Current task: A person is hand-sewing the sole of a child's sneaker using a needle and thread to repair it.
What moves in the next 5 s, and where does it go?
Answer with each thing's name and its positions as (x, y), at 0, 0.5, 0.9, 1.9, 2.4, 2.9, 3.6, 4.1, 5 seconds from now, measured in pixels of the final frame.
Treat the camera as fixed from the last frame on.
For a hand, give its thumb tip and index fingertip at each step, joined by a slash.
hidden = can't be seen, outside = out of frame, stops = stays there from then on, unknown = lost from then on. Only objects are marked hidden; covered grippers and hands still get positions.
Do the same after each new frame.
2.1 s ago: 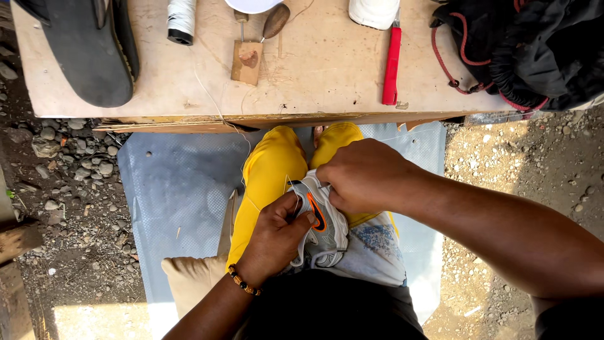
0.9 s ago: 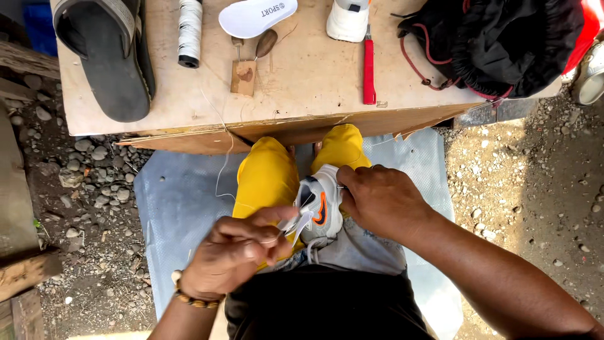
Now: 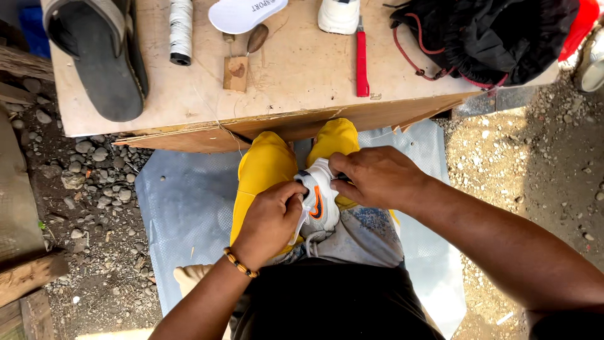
red-handled stitching awl: (342, 178) (354, 186) (346, 179) hidden hidden hidden hidden (351, 194) (338, 185)
white sewing thread strand: (247, 194) (335, 184) (253, 184) (331, 169) (333, 172) (305, 181) (268, 193) (288, 186) (289, 189)
left hand: (300, 196)/(308, 190) (298, 194)/(305, 189) (218, 188)/(223, 180) (293, 199)/(293, 169) (292, 197)/(293, 168) (291, 199)/(288, 170) (256, 197)/(248, 209) (307, 201)/(312, 190) (301, 209)/(305, 194)
right hand: (336, 184)/(337, 172) (343, 189)/(341, 181) (343, 181)/(334, 173) (340, 168)/(333, 164) (343, 174)/(337, 171) unknown

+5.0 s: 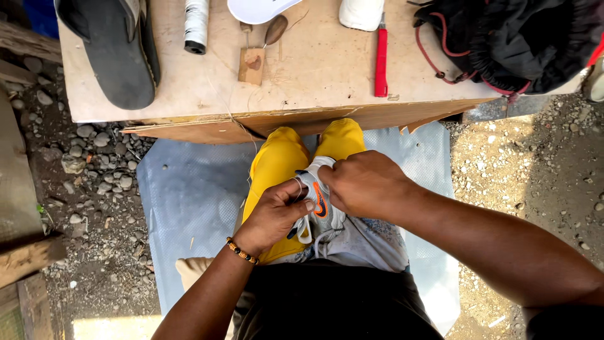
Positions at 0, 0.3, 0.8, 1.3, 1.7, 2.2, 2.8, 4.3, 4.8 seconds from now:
red-handled stitching awl: (353, 185) (349, 182) (347, 182) (346, 182) (363, 180) (369, 193) hidden (365, 182) (373, 177)
white sewing thread strand: (299, 186) (282, 191) (243, 176) (256, 150) (257, 150) (281, 184) (280, 182) (285, 188) (389, 151)
left hand: (310, 206)/(315, 192) (277, 210)/(276, 193) (291, 199)/(303, 190) (304, 200)/(317, 190) (304, 197)/(312, 191) (262, 187)/(265, 180) (279, 192)/(279, 170) (287, 190)/(275, 191) (285, 194)/(282, 191)
right hand: (334, 190)/(335, 182) (346, 189)/(352, 182) (341, 186)/(345, 173) (345, 187)/(341, 170) (343, 189)/(371, 176) (362, 201)/(352, 193) (356, 182)/(347, 174) (349, 184)/(353, 191) (362, 181)/(358, 168)

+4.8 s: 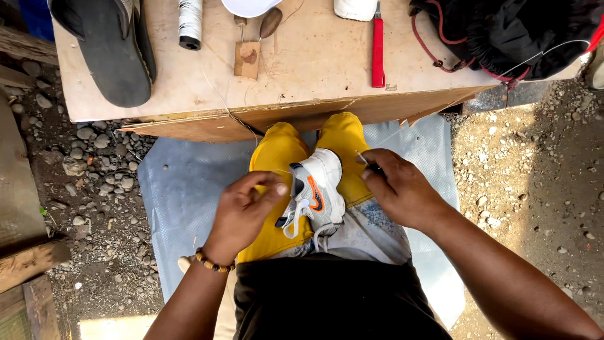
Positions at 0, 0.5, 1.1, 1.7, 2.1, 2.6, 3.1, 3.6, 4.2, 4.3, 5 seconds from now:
red-handled stitching awl: (372, 166) (364, 189) hidden hidden hidden hidden (358, 175) (382, 184) (361, 178) (373, 178) (439, 180)
white sewing thread strand: (387, 140) (295, 179) (293, 181) (292, 184) (274, 182) (252, 146) (255, 144) (287, 182) (279, 176) (283, 174) (382, 155)
left hand: (283, 186)/(281, 183) (320, 192)/(324, 182) (315, 195)/(322, 180) (312, 195)/(316, 182) (237, 196)/(239, 190) (299, 189)/(309, 184) (293, 191)/(309, 183) (272, 182)/(277, 173) (263, 185)/(266, 168) (284, 187)/(284, 164) (297, 189)/(291, 189)
right hand: (361, 170)/(357, 158) (353, 188)/(340, 171) (351, 188)/(344, 184) (338, 184)/(338, 177) (341, 180)/(352, 175) (339, 180)/(339, 165) (340, 182)/(366, 169) (377, 170)/(363, 170) (352, 179)/(339, 170) (360, 177)/(349, 170) (450, 161)/(442, 148)

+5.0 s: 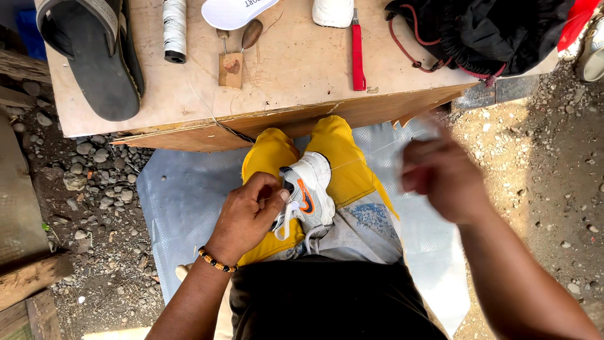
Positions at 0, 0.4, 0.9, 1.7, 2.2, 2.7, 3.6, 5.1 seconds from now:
red-handled stitching awl: (420, 178) (343, 185) (349, 195) hidden hidden hidden (338, 183) (457, 175)
white sewing thread strand: (363, 156) (268, 185) (237, 164) (241, 150) (240, 151) (272, 189) (241, 148) (358, 168)
left hand: (284, 193)/(277, 194) (254, 184)/(241, 199) (302, 200)/(301, 199) (302, 199)/(309, 190) (298, 200)/(304, 191) (227, 201)/(237, 199) (285, 200)/(295, 181) (282, 192)/(276, 175)
right hand: (428, 158)/(421, 147) (328, 178)/(340, 195) (339, 200)/(326, 181) (337, 194)/(326, 185) (319, 191)/(321, 183) (327, 190)/(328, 178) (324, 187)/(345, 174) (468, 175)/(448, 162)

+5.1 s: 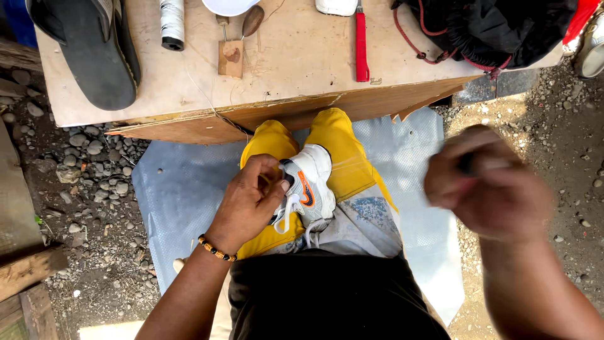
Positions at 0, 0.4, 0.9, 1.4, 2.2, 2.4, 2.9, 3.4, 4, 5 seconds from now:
white child's sneaker with orange swoosh: (309, 187) (308, 188) (302, 189) (310, 184) (309, 185) (305, 184) (308, 183) (306, 186) (273, 124) (198, 3)
red-handled stitching awl: (465, 168) (357, 175) (347, 183) (350, 191) (339, 185) (336, 183) (329, 179) (326, 160) (321, 135) (321, 135)
white sewing thread strand: (363, 161) (278, 182) (259, 178) (286, 176) (288, 178) (284, 175) (239, 143) (230, 150) (354, 128) (354, 128)
left hand: (284, 185)/(278, 168) (282, 186)/(277, 184) (236, 178)/(224, 195) (303, 191)/(302, 189) (302, 195)/(305, 191) (301, 195)/(304, 188) (298, 194)/(297, 180) (243, 185)/(254, 184) (272, 139)/(261, 121) (196, 28)/outside
right hand: (478, 168)/(456, 155) (349, 178)/(339, 153) (335, 179)/(339, 188) (337, 195)/(325, 175) (334, 189)/(330, 188) (325, 189)/(328, 187) (325, 184)/(328, 176) (326, 183)/(331, 174) (354, 174)/(356, 150) (350, 169)/(349, 164)

